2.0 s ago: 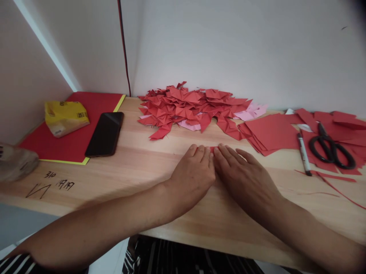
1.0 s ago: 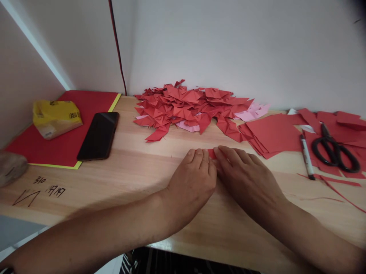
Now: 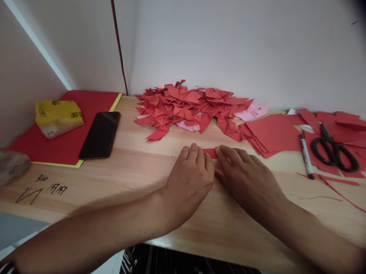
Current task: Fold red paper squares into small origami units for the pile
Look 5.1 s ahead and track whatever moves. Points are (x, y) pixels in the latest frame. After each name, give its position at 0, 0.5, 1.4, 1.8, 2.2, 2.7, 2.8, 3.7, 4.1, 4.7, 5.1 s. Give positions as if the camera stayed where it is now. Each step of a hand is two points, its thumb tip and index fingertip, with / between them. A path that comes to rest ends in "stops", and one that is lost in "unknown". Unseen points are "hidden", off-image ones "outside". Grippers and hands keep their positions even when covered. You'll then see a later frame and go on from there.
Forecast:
left hand: (204, 168)/(206, 155) (206, 168)/(209, 151) (206, 166)/(211, 153) (204, 166)/(208, 152) (205, 168)/(209, 155) (202, 155)/(201, 157) (203, 155)/(201, 157) (210, 152)/(207, 155) (206, 150)/(203, 154) (202, 150)/(201, 152) (202, 149)/(201, 152)
right hand: (216, 165)/(219, 150) (215, 165)/(212, 152) (215, 165)/(216, 151) (215, 166)/(214, 150) (215, 165)/(219, 156) (217, 155)/(218, 151) (216, 156)/(216, 149) (215, 153)/(214, 156) (214, 152)/(216, 155) (218, 152)/(214, 152) (213, 151)/(214, 153)

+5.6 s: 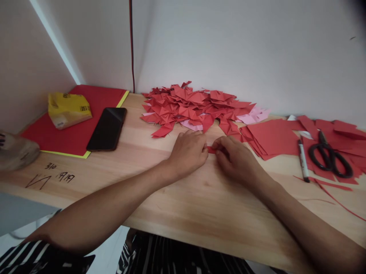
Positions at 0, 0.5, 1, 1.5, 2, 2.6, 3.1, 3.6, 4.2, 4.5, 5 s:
left hand: (204, 148)/(203, 152) (199, 148)/(198, 152) (197, 149)/(197, 152) (198, 149)/(197, 152) (204, 150)/(206, 152) (201, 156)/(202, 156) (201, 158)/(201, 157) stops
right hand: (221, 152)/(215, 150) (223, 151)/(215, 150) (221, 149)/(218, 150) (220, 158)/(211, 155) (222, 159)/(210, 153) (227, 161)/(215, 158) (224, 165)/(209, 159) (227, 165)/(212, 159) (226, 164)/(212, 159) (226, 165)/(213, 163) (224, 166)/(213, 163)

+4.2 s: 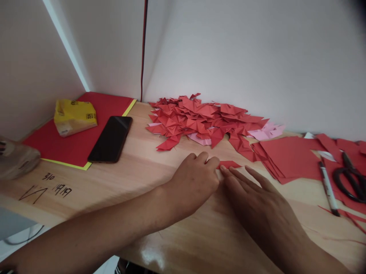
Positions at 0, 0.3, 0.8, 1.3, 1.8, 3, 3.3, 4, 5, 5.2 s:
folded red paper strip: (223, 164) (222, 165) (223, 164) (221, 164) (221, 165) (221, 171) (222, 173) (225, 182) (222, 168) (221, 165)
left hand: (208, 176)/(209, 177) (209, 177)/(209, 177) (208, 178)/(208, 177) (206, 178)/(204, 179) (207, 181)/(205, 181) (209, 168)/(210, 172) (215, 170)/(216, 171) (219, 179)/(221, 185) (221, 169)/(223, 170) (217, 167)/(220, 167)
right hand: (241, 189)/(223, 179) (241, 189)/(224, 184) (239, 191)/(224, 184) (239, 190)/(225, 186) (232, 194)/(217, 186) (233, 175)/(229, 172) (235, 175)/(234, 177) (241, 171)/(237, 169) (238, 176)/(239, 158) (232, 183)/(224, 172)

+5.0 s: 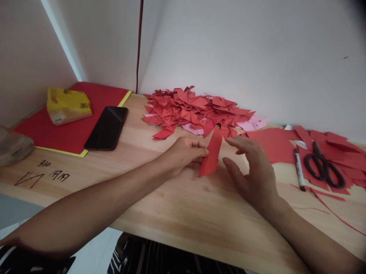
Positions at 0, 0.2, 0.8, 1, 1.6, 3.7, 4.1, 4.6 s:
folded red paper strip: (212, 152) (211, 150) (213, 149) (213, 147) (214, 147) (229, 150) stops
left hand: (211, 154)/(213, 154) (208, 152)/(210, 151) (210, 154)/(211, 152) (209, 155)/(213, 153) (210, 158)/(216, 154) (221, 164)/(219, 159) (220, 163)/(217, 171) (222, 166)/(219, 172)
right hand: (225, 158)/(226, 141) (220, 165)/(213, 155) (216, 165)/(212, 163) (216, 163)/(213, 165) (218, 157)/(218, 161) (223, 152)/(222, 157) (223, 151)/(222, 157) (225, 150)/(223, 157)

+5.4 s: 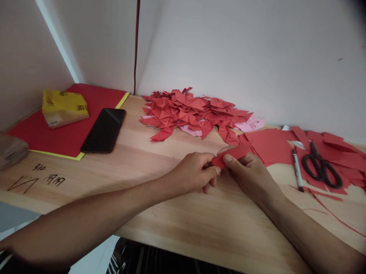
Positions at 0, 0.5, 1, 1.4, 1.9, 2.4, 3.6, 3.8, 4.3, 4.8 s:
folded red paper strip: (230, 155) (229, 156) (222, 153) (215, 167) (213, 166) (215, 165) (214, 160) (216, 156) (214, 155) (211, 156)
left hand: (220, 170)/(218, 176) (218, 170)/(217, 174) (208, 155)/(203, 159) (207, 167)/(205, 170) (208, 165)/(206, 170) (209, 160)/(205, 168) (214, 157)/(208, 157) (214, 154)/(208, 149) (208, 160)/(211, 144) (199, 155)/(206, 153)
right hand: (223, 156)/(219, 161) (221, 155)/(224, 167) unknown

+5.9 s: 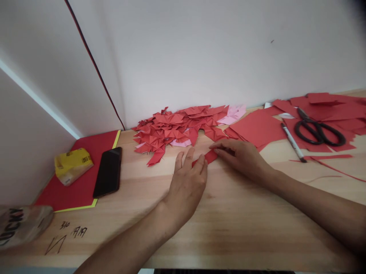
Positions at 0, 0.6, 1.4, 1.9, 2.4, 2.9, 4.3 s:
folded red paper strip: (207, 158) (202, 160) (199, 162) (199, 161) (197, 163) (197, 162) (200, 163)
left hand: (200, 171)/(207, 161) (201, 172)/(211, 161) (201, 175)/(207, 163) (201, 172)/(204, 170) (199, 174)/(201, 172) (200, 174)/(203, 168) (201, 174)/(203, 169)
right hand: (216, 150)/(211, 149) (213, 153)/(206, 150) (212, 163)/(204, 161) (212, 163)/(204, 161) (214, 162)/(206, 163) (212, 164)/(204, 163) (218, 167)/(211, 165)

